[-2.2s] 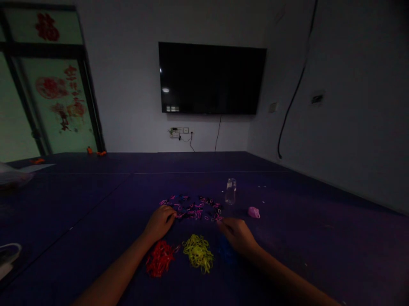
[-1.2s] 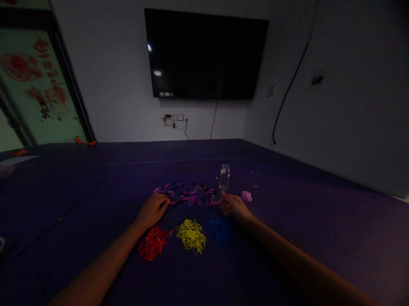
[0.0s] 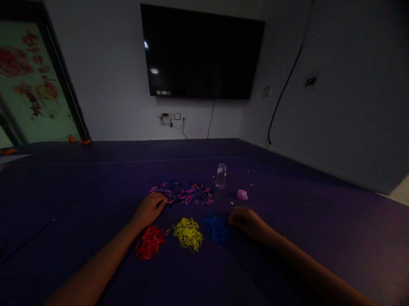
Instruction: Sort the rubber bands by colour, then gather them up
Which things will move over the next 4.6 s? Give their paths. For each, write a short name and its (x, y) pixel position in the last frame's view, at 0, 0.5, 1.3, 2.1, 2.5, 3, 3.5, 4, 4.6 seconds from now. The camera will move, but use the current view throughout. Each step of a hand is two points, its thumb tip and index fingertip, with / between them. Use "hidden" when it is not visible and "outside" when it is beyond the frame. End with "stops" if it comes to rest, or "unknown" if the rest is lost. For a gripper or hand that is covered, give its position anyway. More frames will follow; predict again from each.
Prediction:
left hand: (166, 201)/(169, 202) (166, 201)/(170, 204) (168, 201)/(173, 197) (171, 201)/(177, 199) (171, 201)/(177, 199) (169, 197)/(175, 193) (163, 192)/(168, 189) (164, 193)/(169, 193) (163, 195)/(167, 197)
right hand: (231, 221)/(231, 225) (224, 206)/(225, 210) (212, 192)/(209, 197) (211, 194)/(207, 198) stops

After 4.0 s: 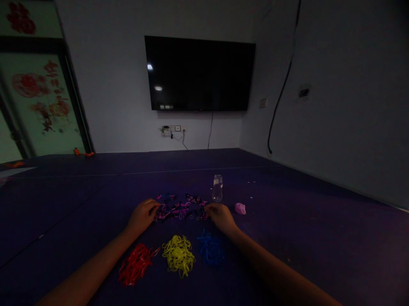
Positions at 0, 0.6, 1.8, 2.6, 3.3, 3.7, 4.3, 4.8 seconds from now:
left hand: (158, 207)/(163, 207) (156, 209)/(161, 211) (152, 202)/(156, 202) (161, 198)/(165, 200) (164, 200)/(170, 200) (166, 202)/(170, 203) (163, 200)/(168, 202) (162, 197)/(162, 201)

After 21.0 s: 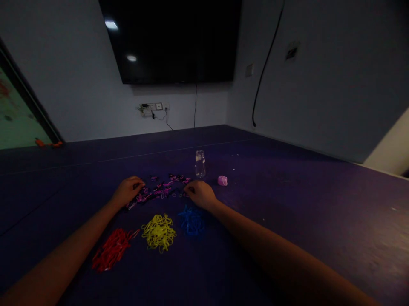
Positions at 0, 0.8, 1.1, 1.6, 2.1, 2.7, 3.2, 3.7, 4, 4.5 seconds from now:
small bunch of blue rubber bands: hidden hidden hidden hidden hidden (140, 182) (141, 185) (140, 183) (156, 180) (196, 215)
left hand: (145, 184)/(145, 187) (144, 182)/(146, 185) (144, 184)/(147, 186) (146, 185)/(148, 189) (146, 185)/(146, 189) (139, 179)/(140, 183) (141, 186)/(143, 188) (139, 183)/(141, 185) (155, 179)/(157, 180) (197, 217)/(203, 216)

